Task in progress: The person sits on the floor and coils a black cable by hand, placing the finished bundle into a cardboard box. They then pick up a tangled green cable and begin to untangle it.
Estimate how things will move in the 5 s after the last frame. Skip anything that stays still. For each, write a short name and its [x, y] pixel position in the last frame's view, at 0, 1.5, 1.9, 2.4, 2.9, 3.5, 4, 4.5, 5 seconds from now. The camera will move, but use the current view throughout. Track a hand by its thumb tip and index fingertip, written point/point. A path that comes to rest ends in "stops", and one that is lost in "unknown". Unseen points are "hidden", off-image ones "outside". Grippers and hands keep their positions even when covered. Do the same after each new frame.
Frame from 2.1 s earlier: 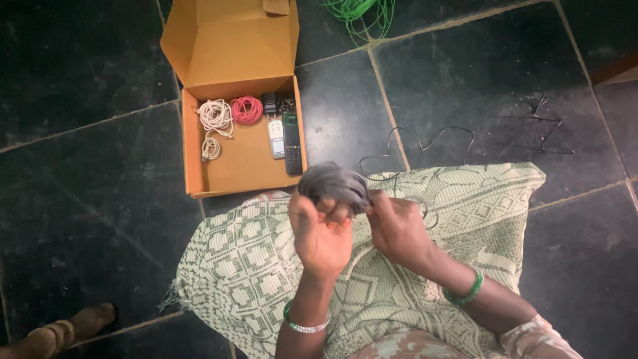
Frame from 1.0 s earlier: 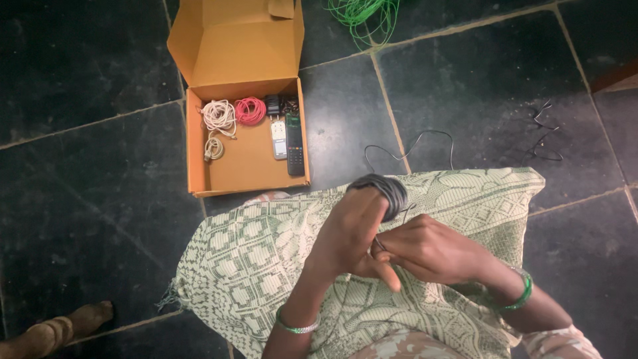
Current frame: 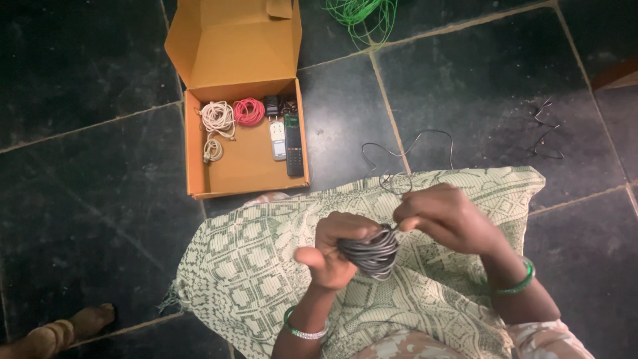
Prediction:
black cable: [371, 251] [358, 224] [345, 232] [309, 190] [326, 194] [374, 215] [357, 232] [333, 232] [300, 197]
left hand: [297, 258]/[366, 232] [309, 256]/[349, 229] [273, 239]/[328, 214] [234, 266]/[303, 181] [335, 287]/[322, 178] [352, 256]/[371, 216] [312, 232]/[350, 217] [278, 208]/[317, 217] [247, 199]/[288, 200]
right hand: [402, 221]/[403, 224] [381, 226]/[382, 221] [389, 218]/[383, 217] [370, 224]/[370, 221] [363, 246]/[362, 236] [374, 239]/[379, 228] [388, 221]/[371, 221] [379, 234]/[362, 227] [373, 220]/[357, 198]

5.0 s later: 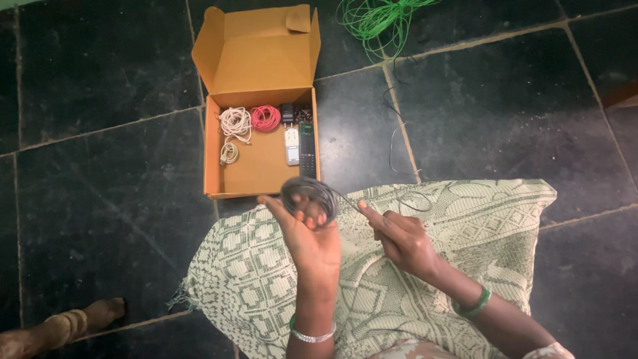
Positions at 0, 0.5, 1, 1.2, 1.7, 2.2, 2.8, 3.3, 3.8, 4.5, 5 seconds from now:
black cable: [310, 199] [312, 186] [351, 193] [367, 213] [365, 238] [336, 211] [327, 180] [358, 187] [359, 178] [335, 193] [337, 182]
left hand: [259, 199]/[298, 201] [287, 249]/[309, 172] [374, 267]/[356, 190] [369, 267]/[374, 216] [318, 250]/[356, 224] [260, 218]/[323, 212] [274, 275]/[329, 171] [395, 291]/[365, 188] [361, 188]/[363, 192] [309, 180]/[322, 196] [316, 173]/[329, 195]
right hand: [380, 226]/[365, 203] [371, 248]/[356, 229] [376, 228]/[378, 223] [384, 228]/[386, 217] [405, 227]/[384, 218] [401, 224]/[385, 202] [380, 233]/[375, 214] [381, 241]/[389, 233] [374, 186]/[377, 178] [351, 203]/[357, 202] [342, 202]/[343, 190]

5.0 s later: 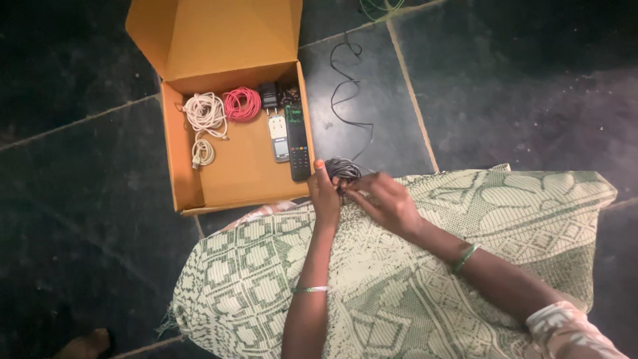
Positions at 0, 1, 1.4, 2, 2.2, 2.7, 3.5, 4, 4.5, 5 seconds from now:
left hand: [316, 160]/[333, 183] [316, 157]/[333, 175] [311, 164]/[333, 174] [322, 159]/[340, 172] [323, 162]/[339, 170] [317, 166]/[326, 160] [318, 160]/[336, 163] [310, 154]/[325, 168] [312, 151]/[330, 169] [320, 148]/[335, 170]
right hand: [350, 197]/[351, 184] [345, 179]/[344, 179] [344, 179]/[344, 170] [342, 178]/[346, 170] [349, 177]/[345, 163] [343, 178]/[340, 175] [349, 182]/[343, 171] [346, 180]/[343, 163] [350, 174]/[348, 158] [350, 173]/[345, 160]

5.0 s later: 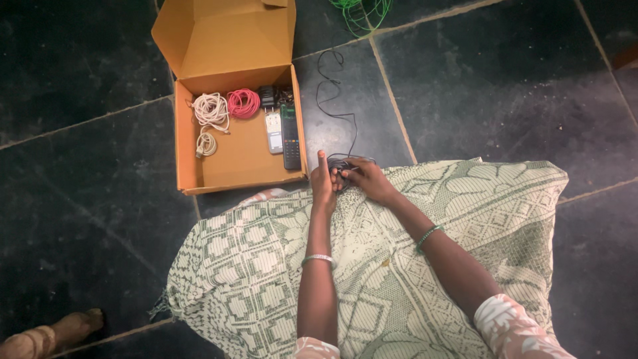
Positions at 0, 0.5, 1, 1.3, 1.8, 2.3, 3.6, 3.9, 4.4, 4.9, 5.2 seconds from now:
left hand: [319, 152]/[332, 173] [331, 154]/[335, 170] [338, 157]/[342, 163] [332, 157]/[338, 168] [314, 156]/[322, 173] [305, 159]/[320, 175] [319, 158]/[338, 171] [326, 158]/[347, 167] [328, 167]/[338, 179] [308, 160]/[338, 166] [309, 161]/[337, 169]
right hand: [344, 172]/[341, 163] [344, 179]/[343, 170] [347, 164]/[341, 151] [359, 164]/[346, 156] [347, 171]/[343, 162] [341, 171]/[338, 160] [350, 165]/[347, 159] [350, 165]/[348, 165] [346, 166]/[345, 167] [356, 161]/[353, 161] [355, 161]/[353, 159]

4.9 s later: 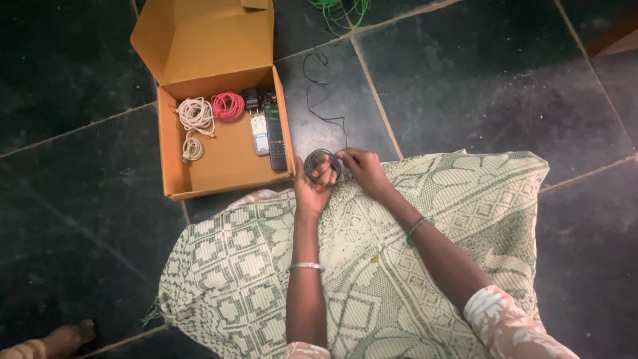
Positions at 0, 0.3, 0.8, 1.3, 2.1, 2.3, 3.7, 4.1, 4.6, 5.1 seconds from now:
black cable: [323, 167] [321, 167] [338, 172] [334, 173] [344, 177] [343, 176] [315, 172] [318, 169] [334, 170] [341, 175]
left hand: [294, 156]/[324, 161] [295, 157]/[323, 164] [316, 155]/[347, 171] [318, 160]/[346, 175] [330, 161]/[350, 188] [330, 162]/[353, 189] [294, 168]/[314, 154] [309, 170]/[321, 152] [353, 177]/[355, 175] [331, 170]/[350, 174]
right hand: [342, 155]/[339, 155] [341, 155]/[339, 154] [360, 141]/[355, 135] [372, 134]/[369, 131] [367, 137]/[365, 136] [367, 135]/[364, 134] [334, 186]/[342, 190] [341, 178]/[349, 180] [337, 175]/[342, 168] [346, 163]/[337, 162]

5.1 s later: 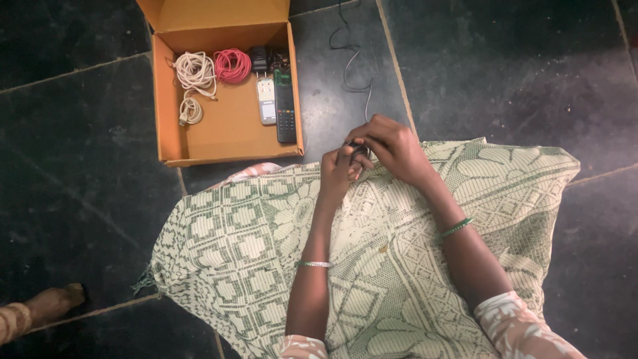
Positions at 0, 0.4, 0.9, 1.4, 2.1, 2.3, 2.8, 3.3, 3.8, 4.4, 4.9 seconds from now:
black cable: [357, 153] [342, 152] [322, 150] [291, 137] [306, 136] [327, 140] [346, 165] [313, 161] [211, 167] [96, 164] [66, 183]
left hand: [346, 145]/[365, 150] [300, 147]/[344, 161] [272, 146]/[312, 156] [238, 170]/[287, 112] [317, 170]/[314, 112] [340, 171]/[348, 135] [322, 164]/[356, 179] [255, 163]/[296, 185] [162, 185]/[199, 196] [24, 177]/[87, 193] outside/[68, 207]
right hand: [365, 140]/[355, 138] [361, 137]/[347, 131] [348, 143]/[338, 135] [334, 164]/[342, 162] [346, 158]/[351, 153] [360, 148]/[364, 145] [367, 149]/[354, 144] [353, 153]/[348, 144] [392, 119]/[394, 135] [483, 91]/[492, 105] [555, 103]/[547, 101]

